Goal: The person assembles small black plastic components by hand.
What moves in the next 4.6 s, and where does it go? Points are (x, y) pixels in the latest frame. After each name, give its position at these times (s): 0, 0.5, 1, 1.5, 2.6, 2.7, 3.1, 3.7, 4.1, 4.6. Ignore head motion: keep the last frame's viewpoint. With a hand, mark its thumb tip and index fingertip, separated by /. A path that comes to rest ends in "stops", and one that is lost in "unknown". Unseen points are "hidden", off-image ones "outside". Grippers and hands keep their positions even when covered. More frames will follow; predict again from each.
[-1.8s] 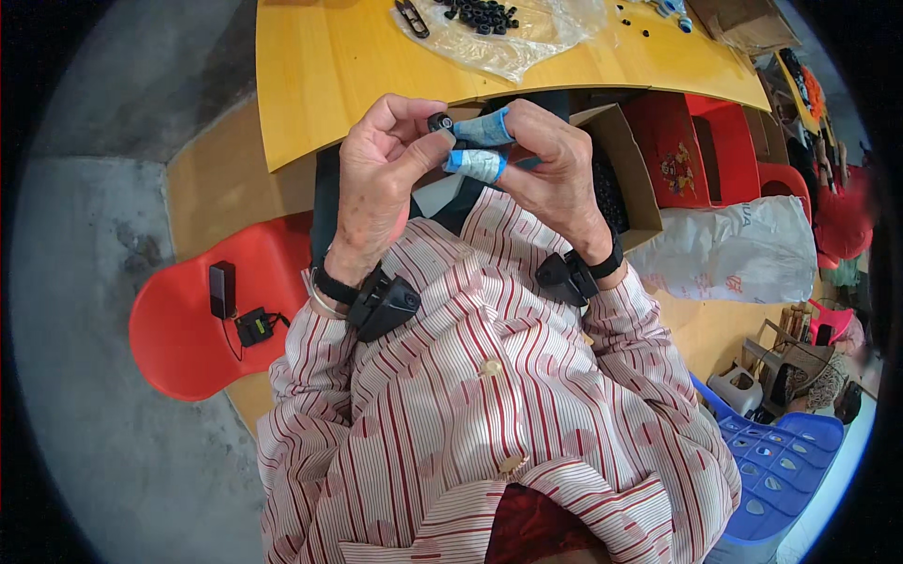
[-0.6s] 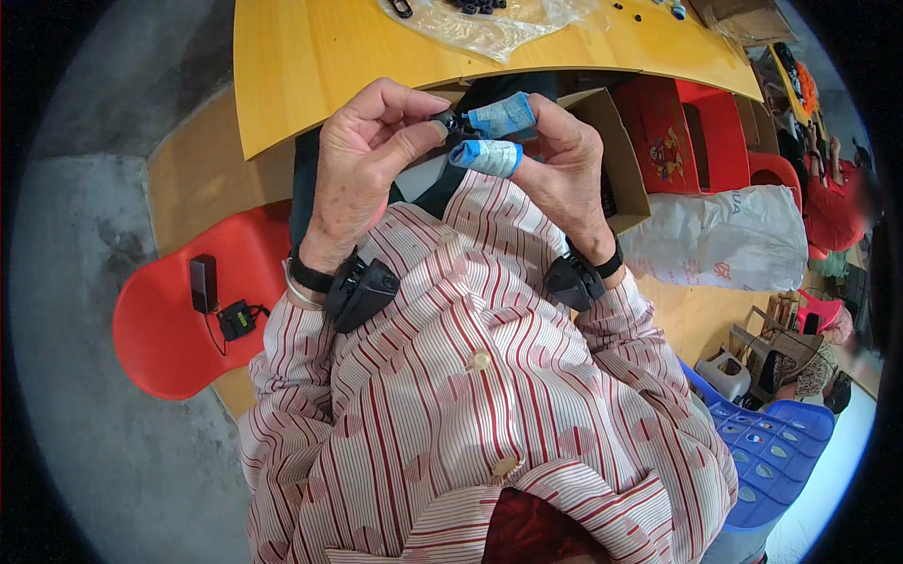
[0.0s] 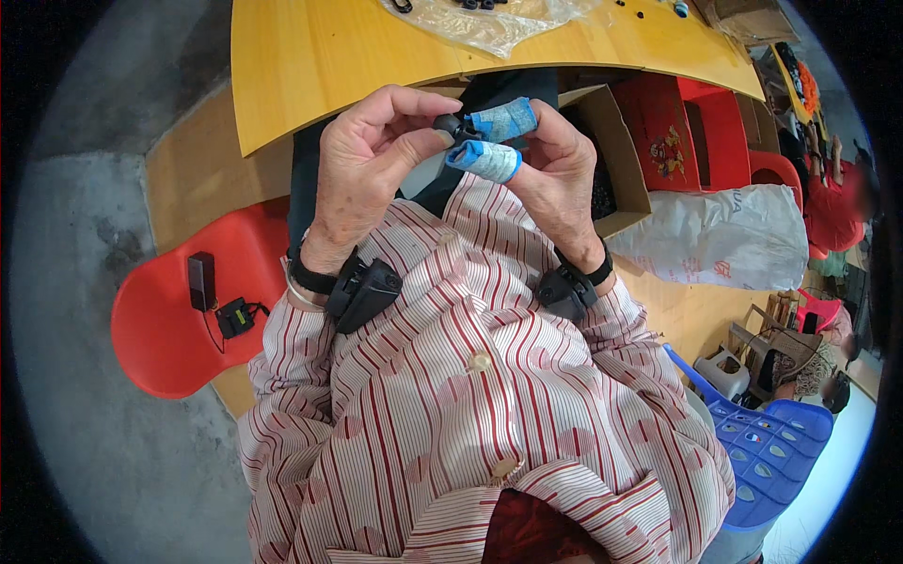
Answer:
small black plastic component: (449, 125) (453, 137) (457, 143) (452, 140) (443, 135) (442, 136) (443, 143) (443, 151) (445, 144) (445, 117)
left hand: (439, 136)/(449, 102) (437, 141)/(453, 120) (440, 146)/(455, 128) (439, 145)/(447, 125) (436, 142)/(436, 122) (436, 144)/(436, 121) (434, 147)/(439, 130) (429, 149)/(444, 137) (432, 146)/(446, 130) (427, 120)/(448, 101)
right hand: (469, 161)/(474, 126) (471, 165)/(475, 132) (467, 171)/(476, 140) (470, 161)/(478, 130) (460, 156)/(464, 120) (459, 160)/(463, 124) (462, 168)/(467, 129) (464, 173)/(462, 140) (459, 160)/(460, 130) (455, 136)/(458, 111)

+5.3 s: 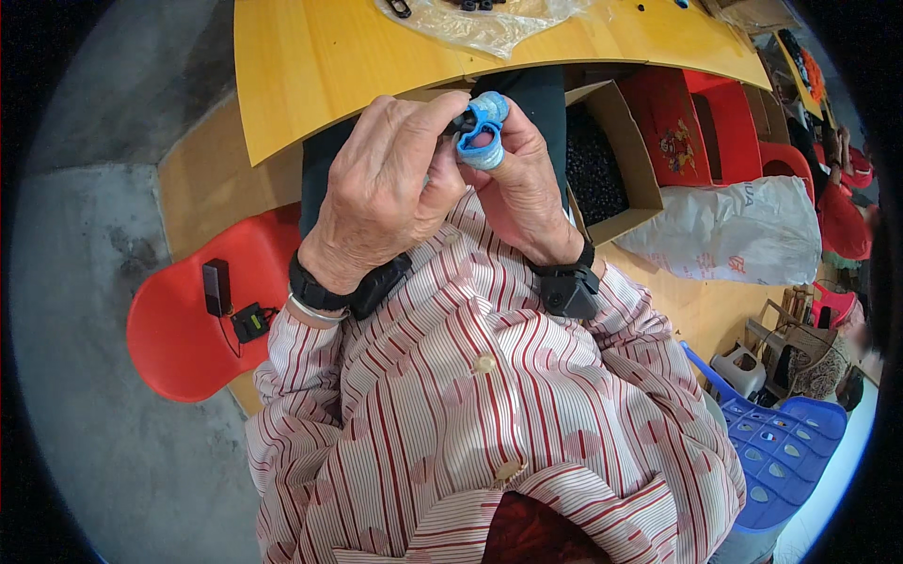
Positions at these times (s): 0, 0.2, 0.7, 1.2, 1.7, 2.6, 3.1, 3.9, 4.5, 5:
small black plastic component: (460, 124) (459, 124) (450, 127) (465, 122) (473, 132) (450, 143) (447, 167) (440, 171) (431, 188) (431, 201)
left hand: (441, 145)/(468, 96) (444, 147)/(463, 96) (436, 145)/(454, 95) (443, 157)/(466, 95) (446, 151)/(473, 100) (416, 152)/(441, 111) (430, 150)/(446, 139) (442, 165)/(441, 145) (407, 187)/(437, 164) (413, 201)/(432, 177)
right hand: (473, 147)/(464, 114) (476, 145)/(468, 116) (476, 150)/(464, 116) (483, 140)/(472, 120) (486, 144)/(481, 126) (454, 167)/(461, 134) (445, 188)/(454, 125) (429, 210)/(425, 158) (421, 220)/(428, 178) (417, 227)/(426, 193)

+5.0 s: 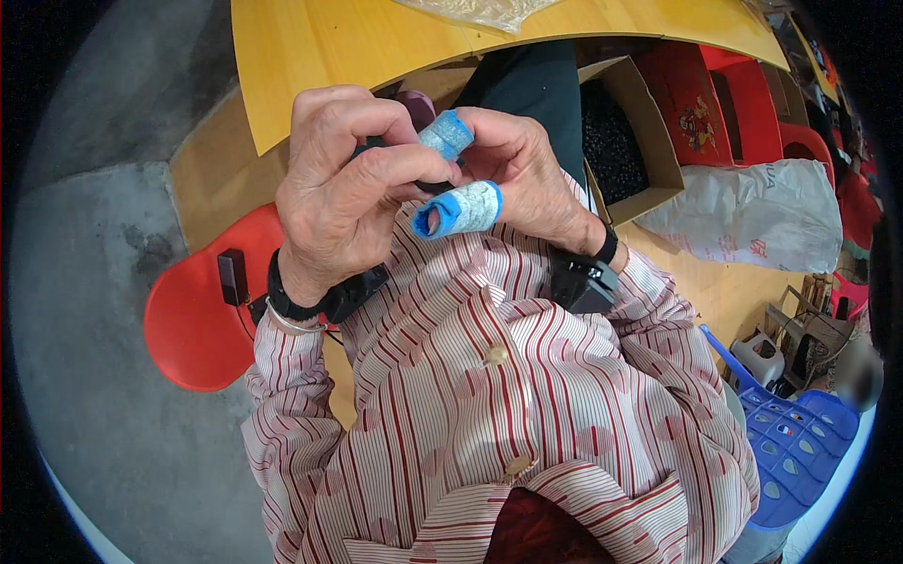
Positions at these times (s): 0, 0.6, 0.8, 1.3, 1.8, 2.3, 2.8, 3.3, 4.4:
small black plastic component: (436, 185) (435, 174) (430, 174) (442, 180) (453, 183) (457, 191) (457, 198) (455, 200) (441, 187)
left hand: (418, 186)/(435, 159) (413, 168)/(438, 150) (412, 173)/(432, 153) (427, 174)/(447, 154) unknown
right hand: (421, 213)/(430, 177) (428, 199)/(448, 169) (427, 201)/(449, 170) (433, 204)/(449, 177) (445, 211)/(456, 180) (446, 219)/(464, 187) (447, 226)/(468, 192) (442, 229)/(468, 187) (446, 235)/(443, 178)

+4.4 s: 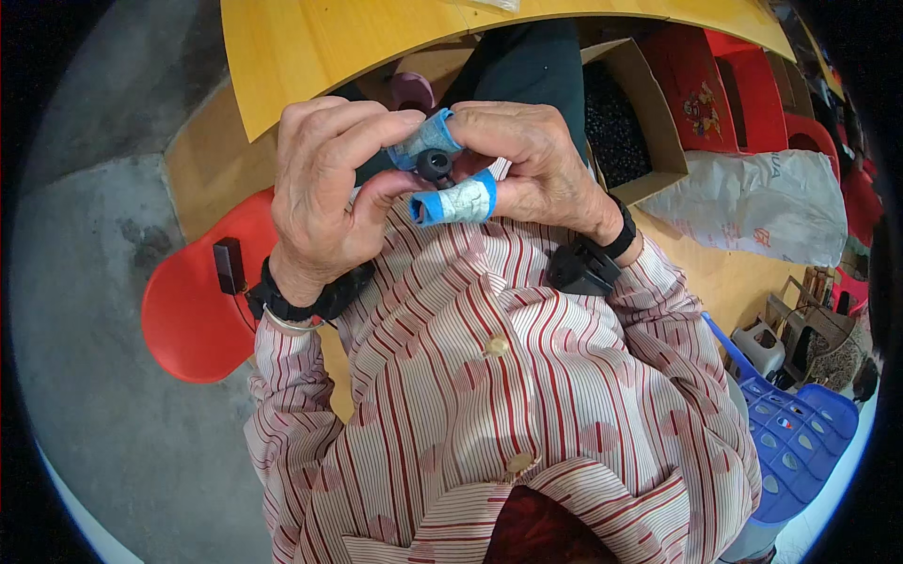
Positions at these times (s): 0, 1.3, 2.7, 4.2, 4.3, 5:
small black plastic component: (435, 165) (435, 183) (453, 160) (419, 161) stops
left hand: (421, 172)/(413, 115) (401, 173)/(432, 153) (395, 169)/(417, 142) (458, 226)/(418, 118) (458, 222)/(424, 119) (418, 165)/(428, 135)
right hand: (441, 216)/(437, 156) (427, 216)/(437, 166) (430, 204)/(424, 168) (428, 205)/(435, 154) (428, 203)/(433, 153) (455, 165)/(392, 143)

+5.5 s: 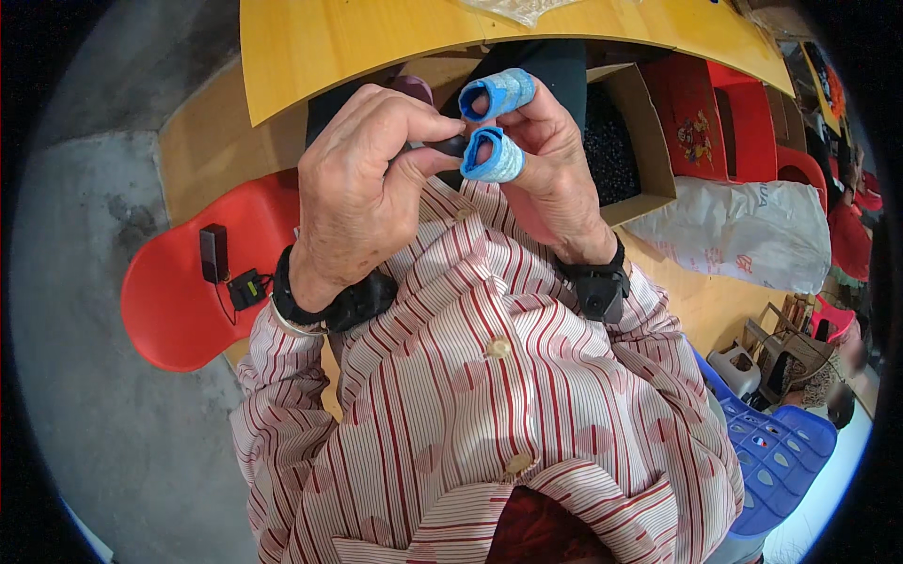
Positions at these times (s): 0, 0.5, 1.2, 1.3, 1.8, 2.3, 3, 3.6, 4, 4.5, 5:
small black plastic component: (450, 145) (440, 135) (444, 103) (444, 99) (446, 88) (441, 98) (449, 124) (450, 134) (452, 141) (448, 145) (450, 127)
left hand: (440, 149)/(445, 127) (428, 133)/(435, 121) (431, 105)/(435, 95) (431, 101)/(436, 90) (440, 99)/(448, 86) (445, 103)/(446, 78) (424, 126)/(445, 99) (479, 235)/(451, 87) (487, 239)/(451, 93) (496, 252)/(453, 98) (475, 205)/(455, 94)
right hand: (477, 155)/(477, 91) (469, 141)/(459, 88) (475, 106)/(469, 64) (477, 104)/(472, 59) (480, 91)/(461, 49) (469, 109)/(431, 102) (417, 161)/(465, 113) (425, 182)/(478, 127) (421, 187)/(479, 132) (419, 193)/(483, 135) (465, 127)/(450, 115)

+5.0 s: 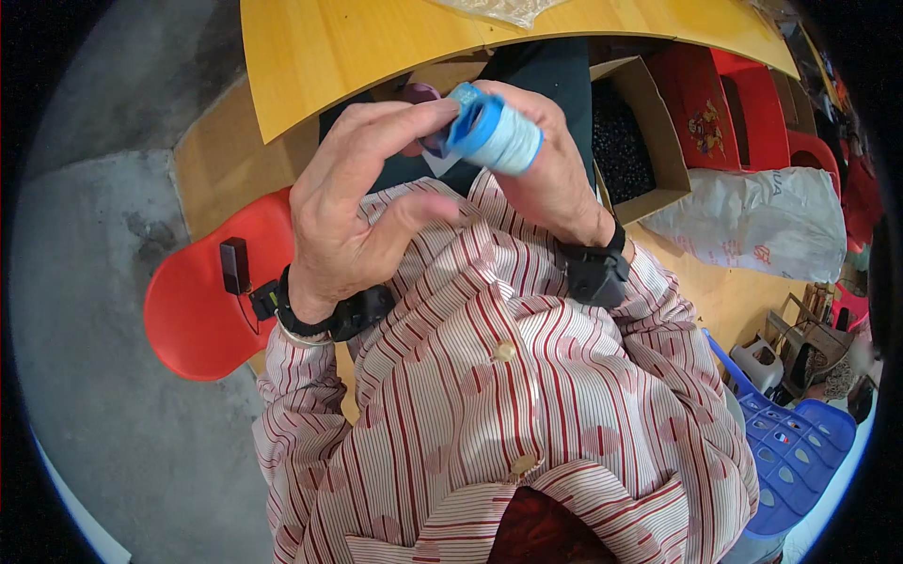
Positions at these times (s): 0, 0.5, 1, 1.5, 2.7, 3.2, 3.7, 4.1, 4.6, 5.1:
small black plastic component: (440, 144) (451, 105) (447, 105) (438, 104) (450, 112) hidden hidden hidden (449, 168) (447, 177)
left hand: (468, 218)/(440, 111) (456, 140)/(440, 91) (452, 133)/(434, 88) (445, 124)/(427, 87) (435, 135)/(435, 97) (417, 162)/(430, 145) (420, 186)/(439, 163) (416, 186)/(440, 165) (420, 201)/(429, 145) (457, 242)/(438, 139)
right hand: (453, 144)/(441, 130) (490, 83)/(439, 99) (494, 82)/(432, 94) (474, 79)/(437, 102) (478, 101)/(444, 107) (437, 180)/(430, 157) (444, 195)/(436, 169) (438, 212)/(438, 176) (436, 210)/(467, 156) (436, 218)/(471, 166)

